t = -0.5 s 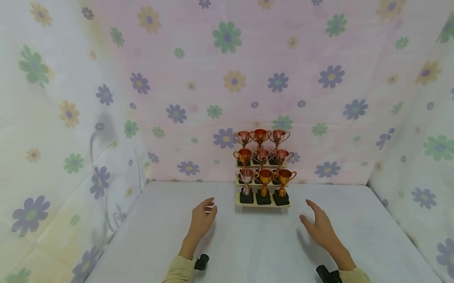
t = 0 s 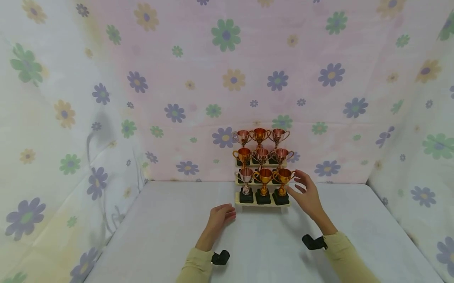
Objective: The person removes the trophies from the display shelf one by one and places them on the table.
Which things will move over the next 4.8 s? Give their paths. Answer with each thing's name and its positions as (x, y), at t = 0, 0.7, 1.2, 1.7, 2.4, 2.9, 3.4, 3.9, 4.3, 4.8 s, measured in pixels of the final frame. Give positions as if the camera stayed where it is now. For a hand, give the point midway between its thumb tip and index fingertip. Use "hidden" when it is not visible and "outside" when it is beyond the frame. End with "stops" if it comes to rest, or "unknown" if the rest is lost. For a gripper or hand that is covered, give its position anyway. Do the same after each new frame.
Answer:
gold trophy with black base: (282, 186) (282, 186) (288, 191) (307, 185) (302, 177) stops
right hand: (286, 178) (276, 174) (284, 183) (307, 177) (297, 166) (298, 172) (296, 200) (275, 182) (262, 175) (260, 177)

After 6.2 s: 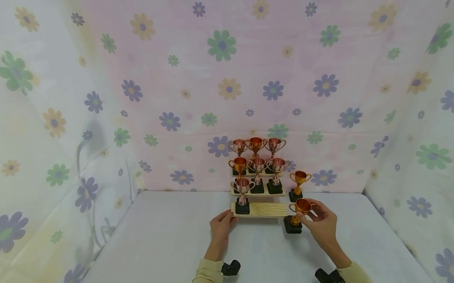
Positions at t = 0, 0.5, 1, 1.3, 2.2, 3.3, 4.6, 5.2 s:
gold trophy with black base: (298, 215) (317, 204) (322, 192) (319, 188) stops
right hand: (297, 207) (318, 196) (321, 184) (318, 178) (313, 177) (315, 201) (247, 187) (237, 186)

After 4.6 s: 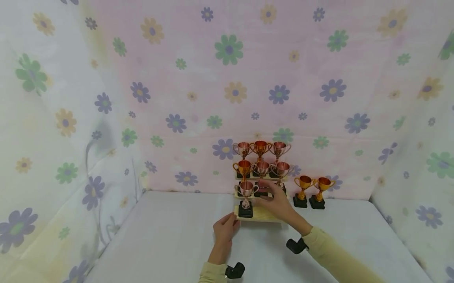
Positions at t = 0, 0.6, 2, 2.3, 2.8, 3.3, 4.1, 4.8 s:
rose-silver trophy with black base: (245, 199) (246, 199) (291, 217) (319, 218) (348, 215) (344, 201) (341, 194) (341, 194)
right hand: (251, 190) (241, 189) (290, 211) (319, 213) (348, 208) (343, 194) (341, 186) (340, 187)

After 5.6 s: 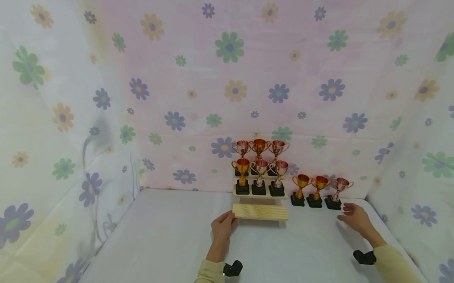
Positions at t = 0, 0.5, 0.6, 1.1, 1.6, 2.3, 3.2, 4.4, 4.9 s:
rose-silver trophy with black base: (279, 178) (279, 178) (279, 178) (279, 178) (279, 177) (283, 185) (309, 204) (305, 200) (306, 192)
right hand: (335, 210) (306, 210) (302, 204) (287, 170) (275, 166) (280, 177) (308, 194) (302, 194) (304, 216)

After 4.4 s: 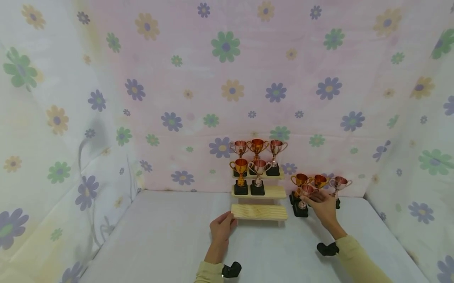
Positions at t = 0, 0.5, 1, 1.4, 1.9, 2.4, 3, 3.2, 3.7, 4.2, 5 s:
rose-silver trophy with black base: (258, 177) (258, 177) (258, 177) (258, 177) (258, 176) (258, 176) (258, 177) (258, 177) (262, 183) (272, 204) (303, 227)
right hand: (301, 193) (303, 215) (285, 208) (273, 176) (257, 165) (254, 164) (252, 166) (253, 166) (257, 174) (268, 196) (300, 220)

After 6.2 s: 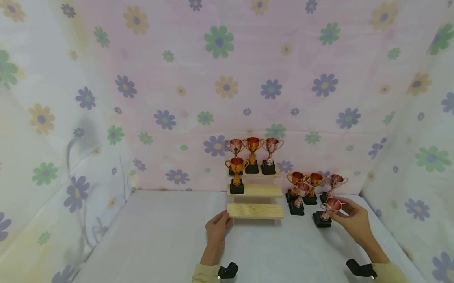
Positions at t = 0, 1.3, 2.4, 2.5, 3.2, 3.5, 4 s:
rose-silver trophy with black base: (328, 212) (317, 204) (317, 203) (318, 203) (317, 197) stops
right hand: (326, 204) (314, 193) (318, 194) (318, 194) (316, 220) (294, 207) (255, 177)

